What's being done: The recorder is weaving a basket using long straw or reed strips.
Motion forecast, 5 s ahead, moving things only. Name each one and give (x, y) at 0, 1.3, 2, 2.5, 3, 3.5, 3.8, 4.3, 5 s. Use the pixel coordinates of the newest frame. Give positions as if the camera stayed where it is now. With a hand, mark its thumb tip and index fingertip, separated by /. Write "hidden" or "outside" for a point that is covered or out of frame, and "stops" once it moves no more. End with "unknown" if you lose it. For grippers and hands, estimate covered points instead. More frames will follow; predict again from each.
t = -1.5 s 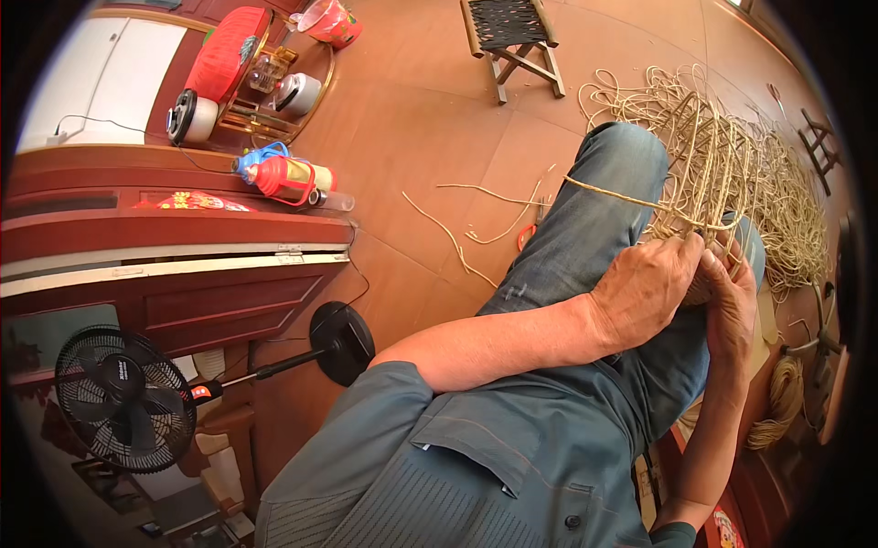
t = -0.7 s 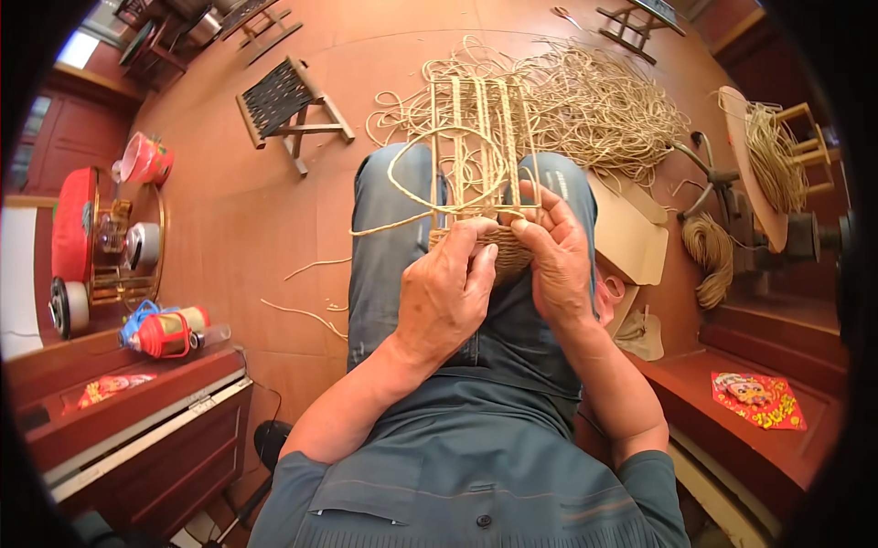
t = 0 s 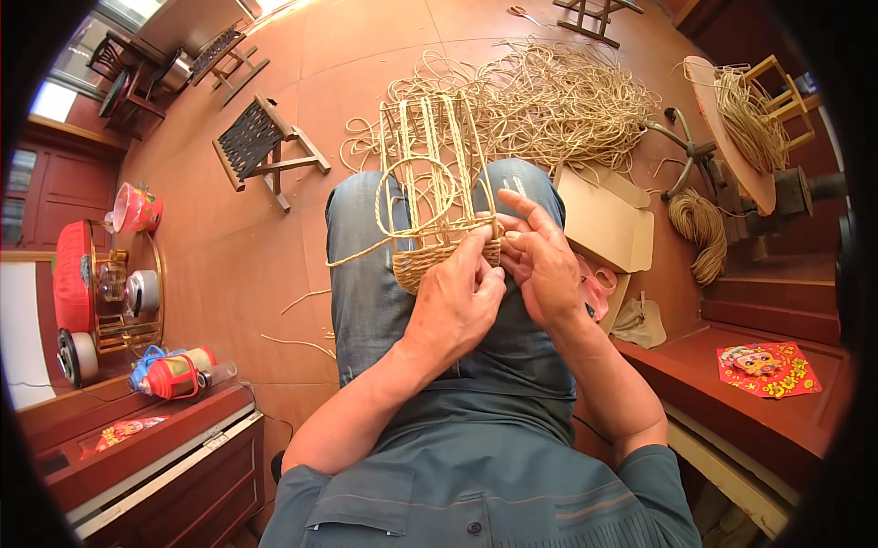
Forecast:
long straw weaving strand: (416, 160) (648, 213) (506, 179) (522, 163) (506, 168) (534, 194) (531, 190) (568, 194) (674, 230)
left hand: (498, 276)/(489, 235) (535, 253)/(514, 251) (439, 232)/(445, 267) (427, 225)/(443, 259) (424, 221)/(442, 248) (473, 236)/(474, 225) (477, 224)/(479, 219) (518, 245)/(523, 217) (534, 249)/(547, 199)
right hand: (510, 234)/(501, 195) (760, 208)/(767, 217) (524, 230)/(519, 218) (658, 216)/(656, 198) (490, 239)/(498, 191) (481, 226)/(490, 177) (485, 225)/(484, 178) (623, 190)/(610, 174) (786, 240)/(788, 241)

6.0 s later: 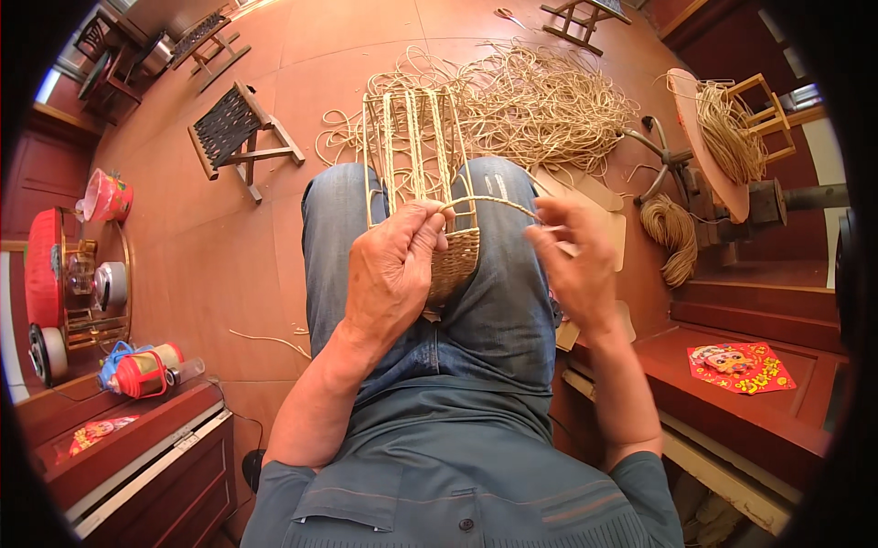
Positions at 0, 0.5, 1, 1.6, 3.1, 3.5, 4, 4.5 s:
long straw weaving strand: (501, 201) (503, 171) (521, 210) (519, 217) (505, 214) (528, 223) (453, 214) (464, 219)
left hand: (438, 218)/(447, 215) (440, 207)/(446, 200) (457, 224)/(458, 215) (432, 228)/(433, 215) (441, 233)/(437, 228) (439, 238)/(442, 234) (445, 235)/(448, 220) (374, 241)/(380, 226)
right hand: (542, 223)/(551, 199) (469, 230)/(485, 219) (472, 232)/(473, 217) (466, 242)/(464, 222) (459, 256)/(449, 226) (473, 238)/(471, 216) (470, 228)/(459, 212) (457, 253)/(448, 232)

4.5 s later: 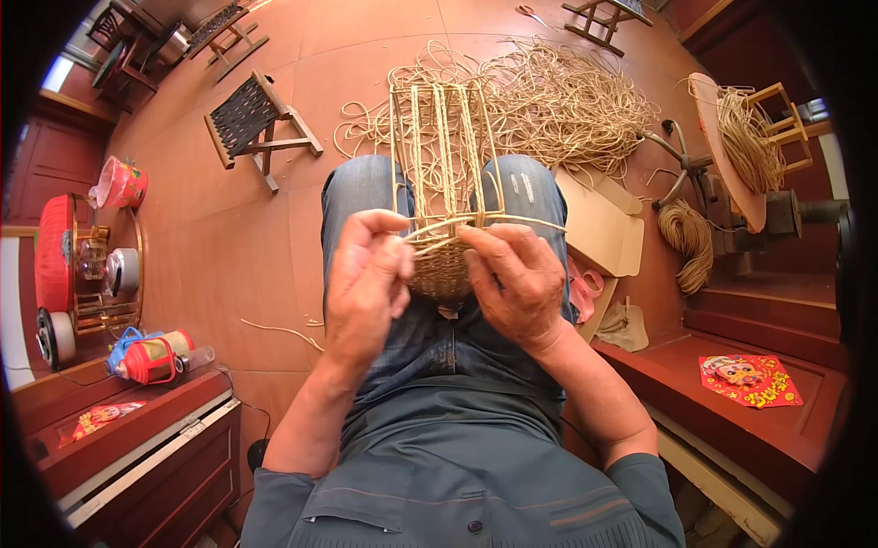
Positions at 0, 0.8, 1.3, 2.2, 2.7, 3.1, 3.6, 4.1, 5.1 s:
long straw weaving strand: (487, 216) (429, 200) (417, 108) (466, 209) (456, 211) (354, 229) (253, 271) (308, 244) (322, 192)
left hand: (394, 235)/(401, 221) (370, 126)/(370, 124) (424, 230)/(397, 186) (409, 225)/(383, 190) (388, 233)/(386, 193) (299, 219)/(308, 211) (105, 302)/(110, 306) (368, 238)/(386, 243) (388, 220)/(395, 223)
right hand: (478, 252)/(471, 230) (438, 279)/(439, 223) (445, 271)/(446, 223) (448, 267)/(451, 229) (448, 269)/(449, 231) (432, 260)/(425, 232) (394, 246)/(404, 243) (404, 246)/(413, 243) (433, 233)/(404, 182)

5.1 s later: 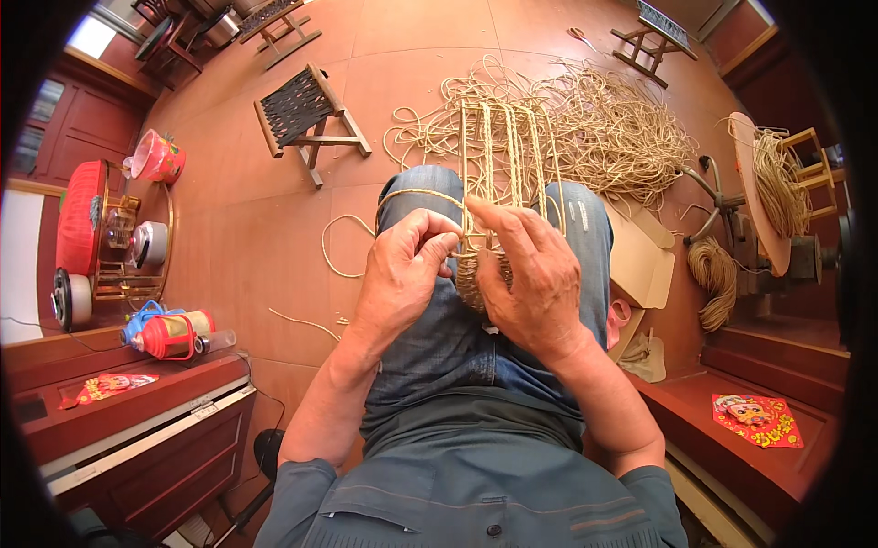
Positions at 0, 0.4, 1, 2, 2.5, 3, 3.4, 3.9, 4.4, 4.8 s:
long straw weaving strand: (391, 196) (387, 196) (383, 199) (384, 201) (381, 201) (383, 221) (379, 235) (429, 233) (358, 242) (376, 287)
left hand: (451, 232)/(456, 236) (457, 229)/(459, 236) (461, 228)/(459, 233) (462, 226)/(459, 231) (463, 225)/(461, 229) (460, 238)/(459, 242) (466, 250)/(458, 247) (315, 248)/(311, 265) (195, 256)/(200, 271) (413, 292)/(429, 292)
right hand: (497, 250)/(479, 198) (493, 248)/(462, 179) (487, 247)/(454, 178) (495, 243)/(468, 186) (482, 249)/(445, 205) (509, 275)/(500, 253) (519, 278)/(521, 268) (681, 209)/(689, 206) (678, 273)/(671, 242) (555, 257)/(550, 246)

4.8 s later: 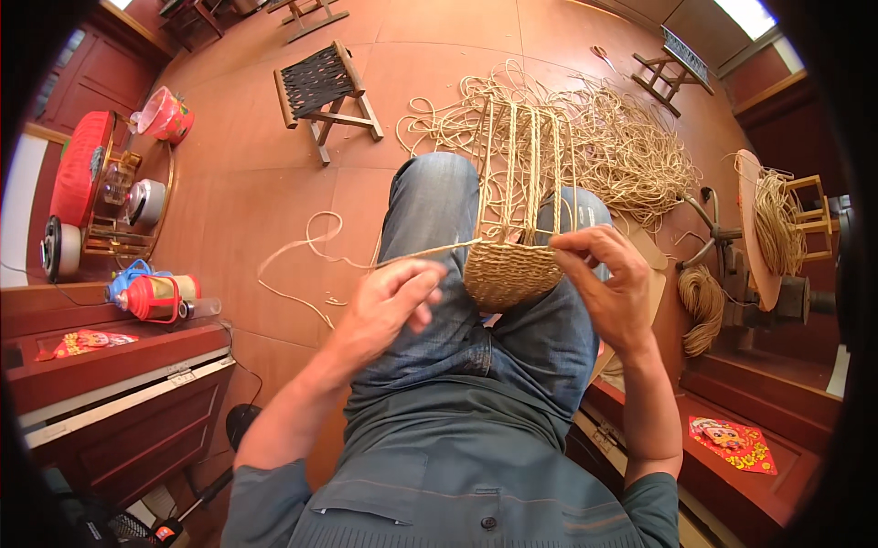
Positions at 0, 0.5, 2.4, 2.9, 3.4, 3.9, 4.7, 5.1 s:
long straw weaving strand: (384, 263) (378, 203) (364, 193) (499, 250) (530, 251) (603, 208) (609, 181) (620, 231)
left hand: (420, 273)/(434, 276) (448, 216)/(458, 219) (474, 218)/(471, 221) (476, 226)/(472, 231) (489, 250)/(497, 239) (504, 243)/(507, 239) (507, 266)/(507, 242) (500, 257)/(498, 239)
right hand: (563, 255)/(560, 243) (509, 239)/(507, 222) (500, 237)/(468, 191) (528, 283)/(522, 271) (565, 274)/(557, 263) (704, 185)/(709, 161) (535, 249)/(530, 210) (525, 242)/(520, 210)

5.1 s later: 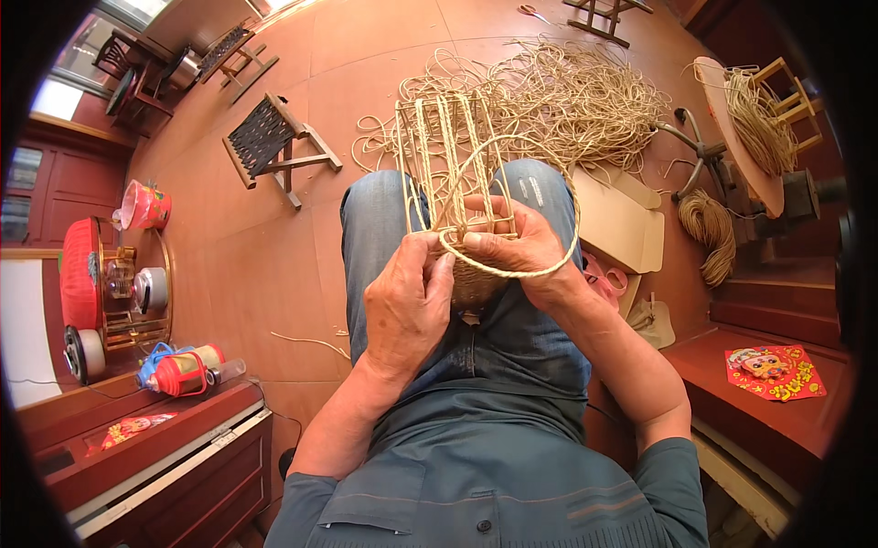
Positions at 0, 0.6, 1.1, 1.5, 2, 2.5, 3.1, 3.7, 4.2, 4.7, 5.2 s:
long straw weaving strand: (569, 192) (576, 227) (562, 251) (557, 265) (541, 279) (534, 288) (445, 357) (572, 207) (661, 205) (660, 179) (490, 163)
left hand: (446, 260)/(438, 243) (447, 256)/(441, 246) (453, 261)/(449, 252) (488, 277)/(487, 236) (507, 284)/(500, 227) (510, 272)/(501, 228) (482, 306)/(489, 283) (533, 259)/(535, 219) (549, 247)/(548, 217) (511, 214)/(509, 238) (463, 218)/(465, 246)
right hand: (469, 237)/(463, 204) (480, 239)/(470, 207) (481, 236)/(484, 201) (498, 236)/(499, 204) (518, 238)/(500, 198) (514, 221)/(500, 189) (522, 223)/(517, 203) (622, 196)/(627, 175) (761, 191)/(765, 192) (785, 190)/(776, 189) (503, 234)/(502, 200)

